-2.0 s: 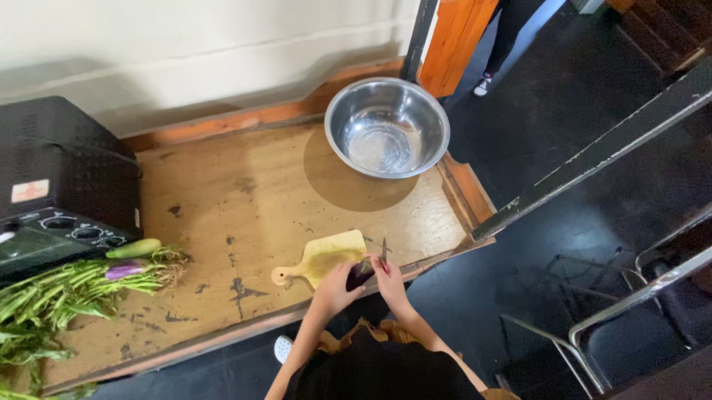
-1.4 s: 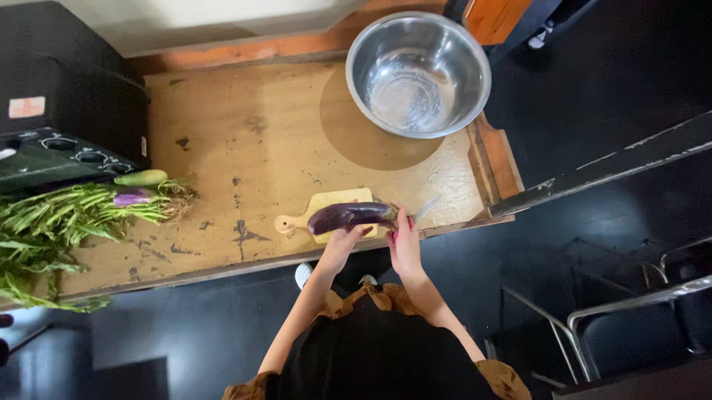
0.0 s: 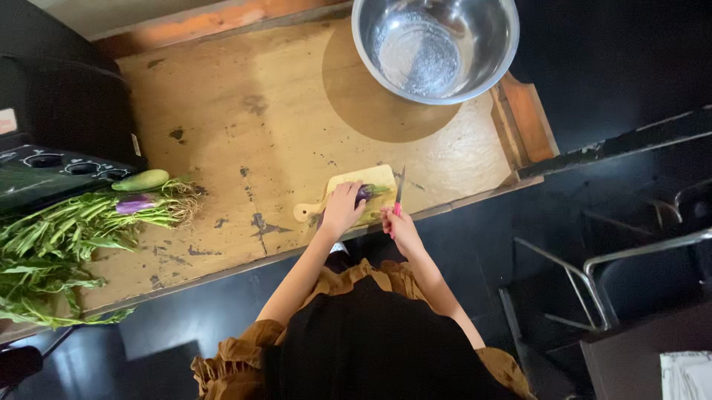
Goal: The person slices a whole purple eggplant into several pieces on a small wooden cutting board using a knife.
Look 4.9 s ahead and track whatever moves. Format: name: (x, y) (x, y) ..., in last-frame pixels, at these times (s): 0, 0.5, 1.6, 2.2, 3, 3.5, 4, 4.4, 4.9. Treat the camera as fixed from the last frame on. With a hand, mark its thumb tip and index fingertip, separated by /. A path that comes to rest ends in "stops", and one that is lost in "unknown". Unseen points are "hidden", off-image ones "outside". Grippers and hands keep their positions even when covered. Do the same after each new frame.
knife with pink handle: (398, 197) (375, 211) (377, 206) (373, 195) (371, 191) (374, 200) (376, 214) (376, 209) (409, 177)
right hand: (389, 210)/(380, 210) (373, 226)/(364, 231) (377, 214)/(383, 219) (373, 205)/(379, 212) (373, 203)/(377, 212) (376, 212)/(377, 217) (380, 229)/(388, 237) (379, 223)/(383, 231) (398, 187)/(391, 184)

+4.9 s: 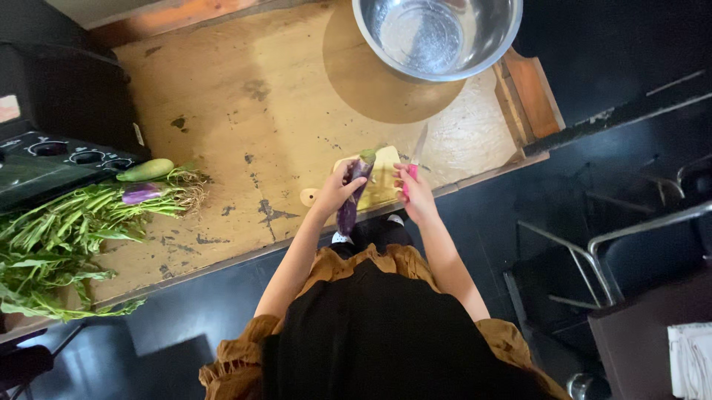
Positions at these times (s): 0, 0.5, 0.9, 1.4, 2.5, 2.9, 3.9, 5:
long purple eggplant: (353, 197) (355, 203) (359, 200) (363, 190) (340, 179) stops
knife with pink handle: (415, 159) (385, 137) (398, 131) (392, 152) (382, 180) (385, 174) (378, 172) (395, 139)
green eggplant stem cap: hidden hidden hidden hidden hidden hidden (378, 167) (391, 127)
left hand: (364, 179)/(357, 161) (358, 177)/(371, 176) (358, 172)/(377, 179) (368, 202)/(365, 174) (364, 183)/(359, 165) (365, 185)/(363, 166) (362, 195)/(365, 175) (364, 188)/(363, 165)
right hand: (403, 170)/(396, 167) (373, 158)/(372, 150) (378, 153)/(377, 145) (378, 167)/(382, 163) (388, 197)/(391, 197) (387, 187)/(387, 192) (387, 181)/(389, 183) (401, 149)/(396, 147)

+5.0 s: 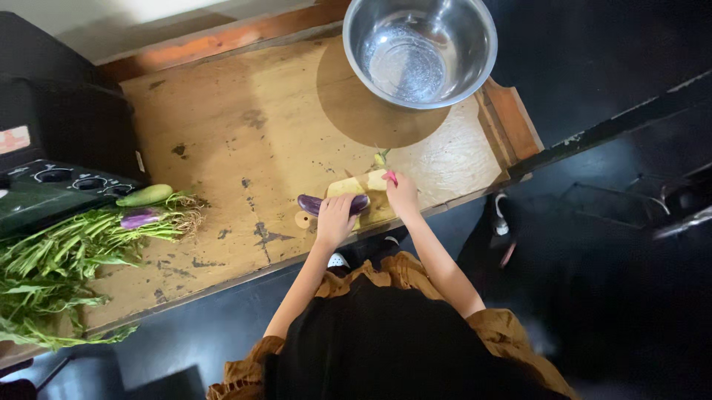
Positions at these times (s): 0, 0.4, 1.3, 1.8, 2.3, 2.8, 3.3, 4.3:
long purple eggplant: (333, 206) (336, 205) (338, 200) (338, 200) (338, 200) (338, 200) (330, 199) (313, 229)
knife with pink handle: (385, 170) (412, 165) (418, 169) (408, 163) (366, 177) (361, 183) (392, 181) (366, 188)
green eggplant stem cap: (380, 159) (400, 156) (406, 174) (301, 204) (243, 220) (218, 175) stops
left hand: (355, 217)/(354, 195) (359, 213)/(357, 191) (396, 168)/(401, 167) (294, 208)/(292, 205) (248, 220)/(242, 218) (222, 178)/(206, 171) (344, 212)/(338, 186) (331, 231)/(309, 213)
right hand: (390, 179)/(386, 177) (413, 170)/(415, 174) (419, 184)/(420, 192) (410, 178)/(411, 187) (366, 188)/(363, 192) (360, 196)/(355, 199) (389, 191)/(389, 195) (377, 203)/(378, 201)

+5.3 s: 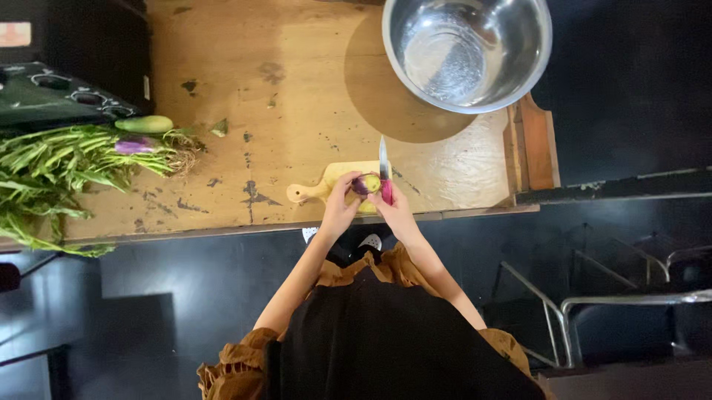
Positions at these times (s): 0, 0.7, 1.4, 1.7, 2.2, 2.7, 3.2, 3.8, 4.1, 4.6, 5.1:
long purple eggplant: (364, 186) (349, 181) (351, 175) (350, 169) (347, 175) (360, 175) stops
knife with pink handle: (385, 170) (387, 176) (382, 190) (384, 190) (395, 188) (378, 184) (375, 186) stops
left hand: (363, 198)/(359, 173) (362, 196)/(352, 168) (343, 185)/(341, 158) (342, 181)/(331, 162) (365, 179)/(371, 160) (370, 182)/(359, 158) (364, 183)/(358, 163) (355, 185)/(356, 166) stops
right hand: (372, 196)/(373, 185) (385, 196)/(377, 188) (387, 207)/(383, 206) (386, 206)/(382, 207) (392, 205)/(386, 207) (381, 203)/(381, 201) (378, 205)/(383, 203) (375, 203)/(382, 204) (375, 206)/(382, 203) (373, 193)/(379, 189) (373, 205)/(380, 202)

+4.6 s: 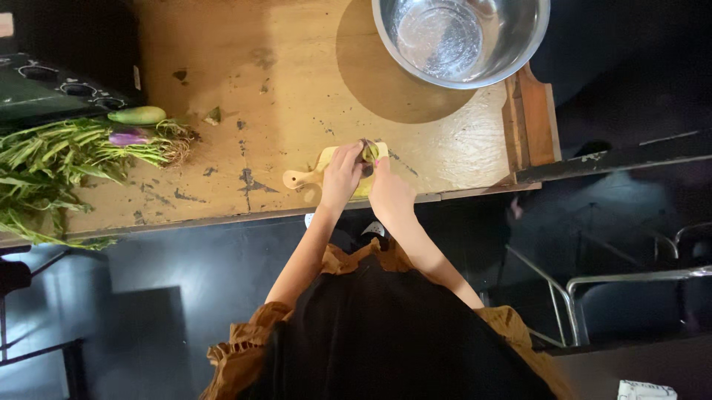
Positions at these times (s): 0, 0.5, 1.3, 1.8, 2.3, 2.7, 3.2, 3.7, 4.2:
long purple eggplant: (366, 159) (362, 158) (345, 154) (360, 161) stops
knife with pink handle: (374, 157) (372, 162) (366, 165) (368, 170) (364, 171) (362, 168) (361, 165) (364, 166) (358, 162)
left hand: (357, 164)/(360, 146) (356, 163)/(354, 144) (337, 154)/(323, 133) (339, 183)/(333, 166) (352, 176)/(347, 157) stops
right hand: (375, 172)/(381, 167) (376, 184)/(383, 180) (375, 189)/(382, 190) (371, 186)/(372, 189) (364, 183)/(370, 187) (362, 179)/(367, 186) (363, 175)/(367, 180) (364, 180)/(370, 183) (360, 171)/(365, 176)

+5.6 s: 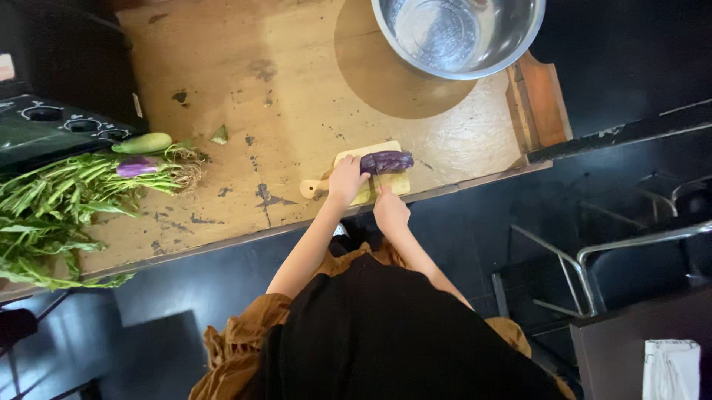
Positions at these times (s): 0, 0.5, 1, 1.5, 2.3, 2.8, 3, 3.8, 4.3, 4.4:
long purple eggplant: (375, 163) (374, 162) (366, 163) (356, 169) (358, 171) (329, 185) (333, 188) (361, 178) (365, 180) (356, 179)
knife with pink handle: (378, 178) (381, 190) (386, 183) (361, 177) (360, 178) (422, 149) (389, 149) (392, 166) (396, 172) (393, 177)
left hand: (367, 176)/(358, 160) (367, 175)/(357, 160) (356, 177)/(349, 168) (350, 185)/(340, 168) (350, 189)/(342, 170) (323, 184)/(327, 177) (324, 187)/(328, 181) (366, 190)/(355, 169) stops
right hand: (379, 191)/(384, 192) (386, 206)/(393, 212) (392, 192)/(395, 197) (365, 188)/(372, 193) (366, 193)/(369, 200) (416, 173)/(414, 170) (374, 171)/(378, 152) (388, 174)/(389, 165) (395, 186)/(395, 180) (393, 187)/(393, 181)

